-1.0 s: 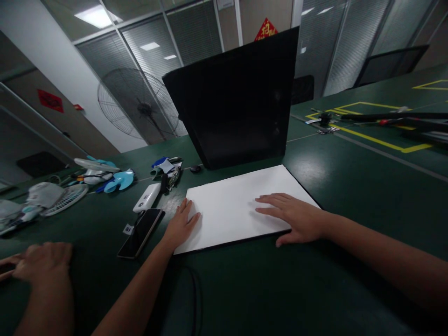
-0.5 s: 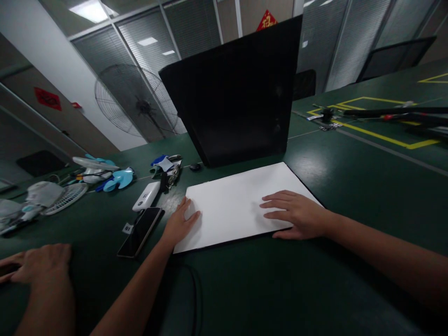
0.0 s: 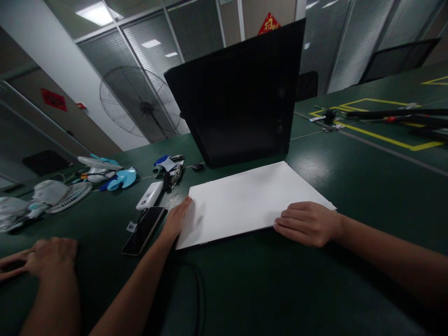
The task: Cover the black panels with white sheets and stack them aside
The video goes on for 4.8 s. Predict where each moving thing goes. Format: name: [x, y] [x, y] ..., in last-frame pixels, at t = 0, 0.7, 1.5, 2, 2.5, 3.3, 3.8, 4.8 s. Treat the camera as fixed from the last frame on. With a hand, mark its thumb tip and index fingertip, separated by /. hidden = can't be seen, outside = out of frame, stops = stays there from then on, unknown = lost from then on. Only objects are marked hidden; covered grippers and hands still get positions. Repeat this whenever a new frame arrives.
flat black panel: hidden [253, 210] [321, 235] [365, 196] [392, 171] hidden hidden [247, 198]
thin white sheet: [245, 202] [254, 192] [316, 208] [357, 173] [389, 146] [370, 153] [356, 157] [356, 157]
left hand: [187, 205]/[193, 200] [192, 210]/[198, 199] [199, 211]/[199, 197] [200, 211]/[202, 200] [200, 212]/[202, 202] [200, 212]/[202, 202] [198, 208]/[201, 200] [208, 232]/[201, 202]
right hand: [284, 232]/[276, 229] [300, 208]/[290, 205] [404, 236]/[391, 225] unknown

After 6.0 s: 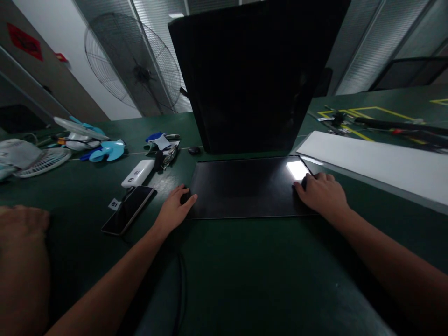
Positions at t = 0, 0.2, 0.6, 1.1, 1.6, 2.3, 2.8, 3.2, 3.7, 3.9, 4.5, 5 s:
thin white sheet: [374, 161] [374, 161] [374, 161] [374, 161] [374, 161] [374, 161] [374, 161] [404, 172] [277, 195] [258, 194] [247, 188] [247, 188]
left hand: [196, 195]/[191, 191] [187, 193]/[182, 194] [203, 204]/[190, 186] [213, 229]/[205, 193] [216, 235]/[210, 194] [214, 231]/[207, 191] [213, 225]/[204, 189] [209, 225]/[205, 190] [199, 205]/[193, 181] [201, 207]/[196, 184] [201, 210]/[196, 191] [201, 209]/[195, 193]
right hand: [296, 182]/[309, 180] [289, 186]/[302, 178] [283, 187]/[297, 177] [270, 203]/[279, 183] [233, 172]/[234, 163] [228, 169]/[228, 158] [331, 171]/[338, 164] [349, 167]/[354, 165] [240, 221]/[240, 215] [224, 232]/[217, 217] [339, 172]/[347, 163] [357, 165]/[357, 169]

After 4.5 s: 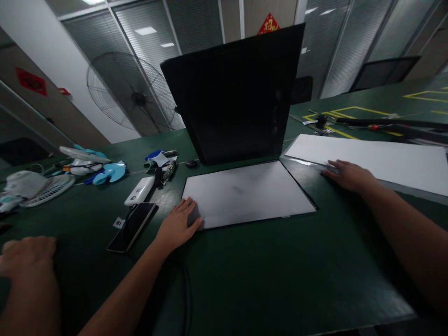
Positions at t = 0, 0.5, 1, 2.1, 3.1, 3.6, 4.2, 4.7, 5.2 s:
white sheet: [364, 160] [370, 164] [272, 191] [238, 193] [238, 193] [238, 193] hidden hidden hidden
white sheet: hidden hidden [360, 164] [360, 164] [362, 165] [333, 185] [245, 194] [242, 193] [240, 194]
left hand: [200, 219]/[195, 202] [201, 218]/[194, 204] [196, 209]/[193, 201] [196, 210]/[192, 202] [202, 214]/[196, 201] [198, 211]/[195, 201] stops
right hand: [324, 170]/[331, 161] [336, 162]/[338, 166] [269, 224]/[261, 216] [279, 208]/[270, 190] [327, 171]/[333, 167] [291, 190]/[290, 187] [280, 192]/[280, 184] [288, 186]/[290, 182] [315, 170]/[321, 162]

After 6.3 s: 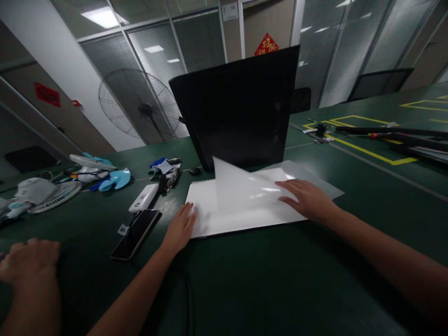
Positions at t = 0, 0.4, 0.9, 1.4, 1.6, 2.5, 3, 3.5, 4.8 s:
white sheet: [242, 203] [242, 203] [242, 203] [242, 203] [242, 203] [242, 203] [241, 198] [238, 196] [293, 206]
translucent plastic film: [270, 188] [260, 193] [253, 195] [243, 199] [243, 200] [243, 200] [241, 198] [237, 196] [292, 206]
left hand: [195, 213]/[194, 205] [200, 217]/[193, 205] [200, 218]/[194, 208] [199, 219]/[195, 206] [200, 219]/[196, 209] [200, 219]/[196, 207] [200, 219]/[196, 207] [201, 218]/[195, 207] [197, 236]/[198, 205]
right hand: [282, 198]/[278, 184] [270, 232]/[255, 205] [289, 191]/[296, 183] [287, 196]/[281, 185] [288, 196]/[280, 186] [279, 227]/[264, 211] [278, 225]/[264, 199] [278, 218]/[271, 217] [347, 246]/[324, 231]

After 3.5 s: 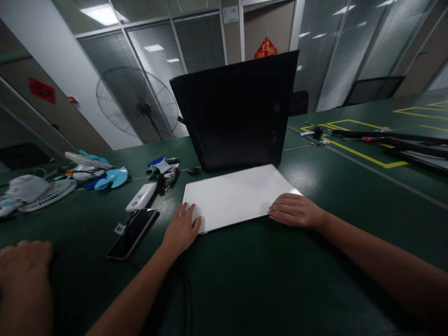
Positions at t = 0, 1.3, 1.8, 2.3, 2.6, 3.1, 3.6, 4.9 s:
flat black panel: hidden [290, 225] [322, 201] [345, 184] [358, 174] [337, 198] [310, 230] [250, 201]
white sheet: [237, 196] [291, 206] [317, 182] [336, 166] [346, 157] [356, 166] [377, 185] [377, 185]
translucent plastic film: [237, 196] [291, 206] [318, 181] [336, 164] [346, 154] [357, 164] [380, 184] [380, 184]
left hand: [199, 217]/[193, 206] [197, 234]/[197, 204] [196, 211]/[195, 205] [193, 211]/[193, 206] [193, 212]/[192, 206] [192, 212]/[191, 205] [188, 206]/[193, 204] [207, 241]/[205, 207]
right hand: [276, 218]/[269, 217] [342, 244]/[321, 230] unknown

